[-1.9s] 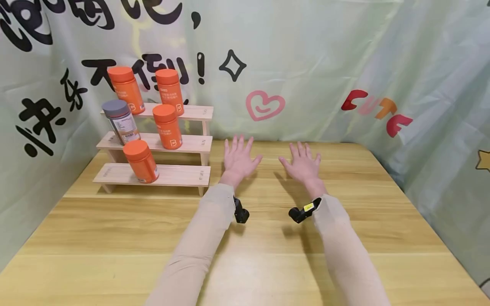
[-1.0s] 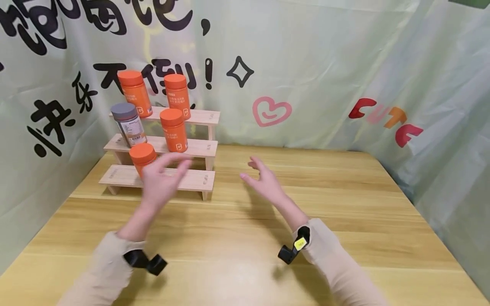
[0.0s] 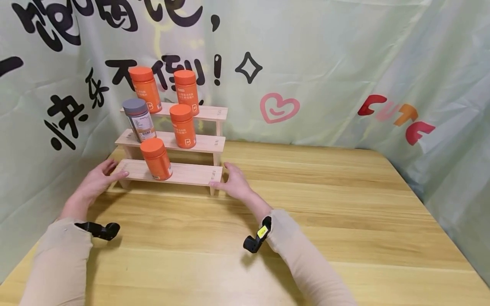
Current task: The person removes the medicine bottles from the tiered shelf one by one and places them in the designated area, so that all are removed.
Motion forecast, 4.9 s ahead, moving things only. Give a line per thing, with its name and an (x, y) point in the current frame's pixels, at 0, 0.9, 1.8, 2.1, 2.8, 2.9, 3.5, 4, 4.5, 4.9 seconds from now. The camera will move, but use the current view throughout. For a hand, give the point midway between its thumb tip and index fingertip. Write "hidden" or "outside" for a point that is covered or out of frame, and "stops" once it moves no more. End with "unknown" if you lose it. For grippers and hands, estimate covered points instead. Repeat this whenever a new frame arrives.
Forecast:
three-tier wooden shelf: (171, 146) (173, 147) (203, 153) (215, 154) (230, 156) stops
orange medicine bottle: (188, 93) (190, 93) (222, 98) (236, 99) (252, 101) stops
orange medicine bottle: (146, 90) (149, 92) (180, 96) (193, 99) (209, 100) stops
orange medicine bottle: (183, 127) (186, 128) (219, 135) (233, 137) (249, 139) stops
gray-capped medicine bottle: (140, 121) (143, 122) (174, 129) (187, 131) (202, 133) stops
orange medicine bottle: (157, 159) (159, 160) (192, 169) (206, 172) (222, 173) stops
left hand: (121, 163) (130, 169) (157, 178) (169, 180) (183, 181) stops
right hand: (220, 173) (222, 176) (253, 184) (266, 187) (281, 188) (282, 188) (296, 177) (311, 130) (283, 96) (270, 94)

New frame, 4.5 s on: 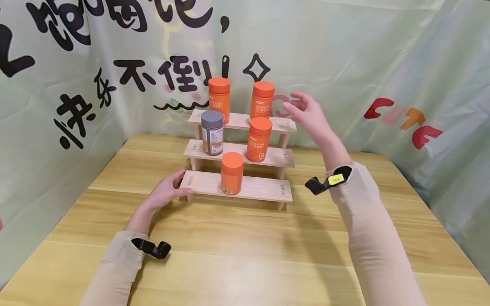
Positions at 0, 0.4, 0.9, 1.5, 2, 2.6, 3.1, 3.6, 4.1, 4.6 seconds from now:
orange medicine bottle: (262, 102) (262, 102) (262, 102) (275, 102) (305, 105) (331, 145) (324, 169) (320, 172) stops
right hand: (291, 98) (278, 96) (267, 93) (279, 91) (311, 94) (339, 136) (332, 162) stops

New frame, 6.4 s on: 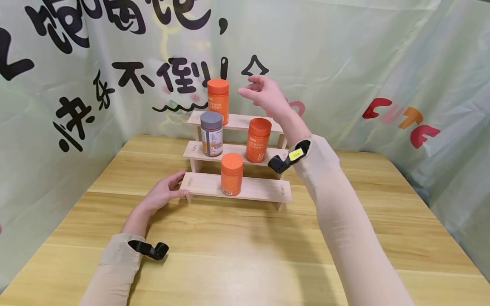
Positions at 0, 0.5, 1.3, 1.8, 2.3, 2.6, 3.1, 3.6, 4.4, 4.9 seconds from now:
orange medicine bottle: (218, 101) (218, 102) (220, 102) (239, 83) (284, 83) (314, 95) (351, 132) (351, 162) (340, 170) (339, 170)
right hand: (248, 83) (227, 87) (222, 92) (243, 73) (290, 72) (321, 85) (360, 125) (360, 156) (347, 165) (345, 165)

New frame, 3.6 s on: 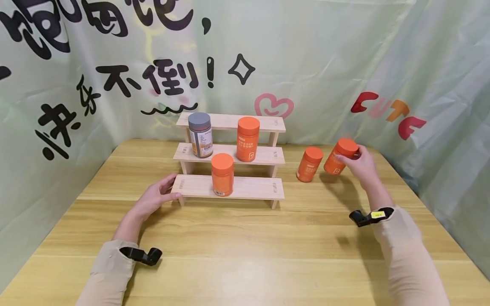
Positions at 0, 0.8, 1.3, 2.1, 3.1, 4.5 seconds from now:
orange medicine bottle: (340, 157) (329, 166) stops
right hand: (349, 151) (337, 160) (335, 160) (347, 150) (283, 122) (254, 137)

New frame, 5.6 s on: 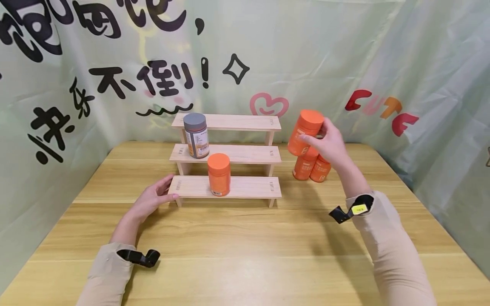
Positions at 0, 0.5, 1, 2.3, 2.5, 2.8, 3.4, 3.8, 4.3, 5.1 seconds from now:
orange medicine bottle: (305, 133) (347, 137) (362, 148) (342, 165) stops
right hand: (310, 127) (354, 130) (369, 144) (350, 160) (349, 162) (349, 162) (358, 161) (362, 142) (327, 123) (247, 116)

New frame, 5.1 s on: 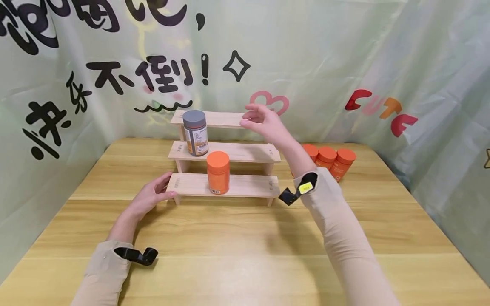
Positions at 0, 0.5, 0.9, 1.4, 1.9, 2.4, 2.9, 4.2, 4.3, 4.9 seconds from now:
gray-capped medicine bottle: (196, 133) (196, 133) (196, 132) (196, 133) (197, 133) (210, 129) (235, 122) (316, 163) (315, 167) (311, 177)
right hand: (247, 114) (216, 116) (203, 118) (197, 121) (197, 122) (211, 117) (239, 111) (324, 155) (322, 160) (319, 171)

